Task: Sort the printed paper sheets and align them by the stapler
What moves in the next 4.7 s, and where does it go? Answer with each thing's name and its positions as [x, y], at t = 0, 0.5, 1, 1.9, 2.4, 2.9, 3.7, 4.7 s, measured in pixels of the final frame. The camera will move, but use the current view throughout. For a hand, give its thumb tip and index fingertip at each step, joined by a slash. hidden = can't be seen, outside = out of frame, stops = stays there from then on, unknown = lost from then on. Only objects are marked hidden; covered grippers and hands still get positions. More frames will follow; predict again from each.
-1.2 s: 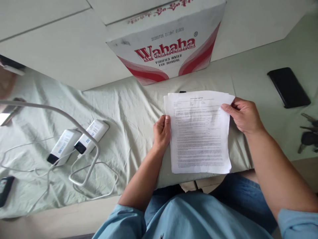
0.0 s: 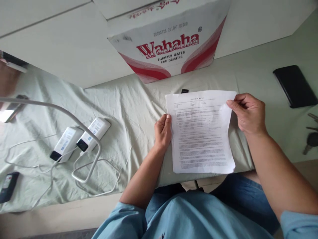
stack of printed paper sheets: [201, 132] [201, 133] [201, 133] [198, 132] [198, 132] [201, 137] [214, 149] hidden
black stapler: [185, 92] [185, 92] [185, 92] [185, 92] [185, 92] [185, 92] [185, 92] [189, 103]
left hand: [169, 114]/[167, 127] [171, 114]/[166, 127] [172, 114]/[166, 128] [173, 113]/[167, 127] [171, 114]/[168, 126] [175, 114]/[171, 128] [177, 117]/[178, 122] [179, 112]/[184, 103]
right hand: [225, 102]/[230, 102] [223, 102]/[228, 103] [223, 101]/[229, 103] [221, 101]/[226, 100] [220, 104]/[221, 102] [218, 108]/[219, 113] [219, 112]/[233, 121] unknown

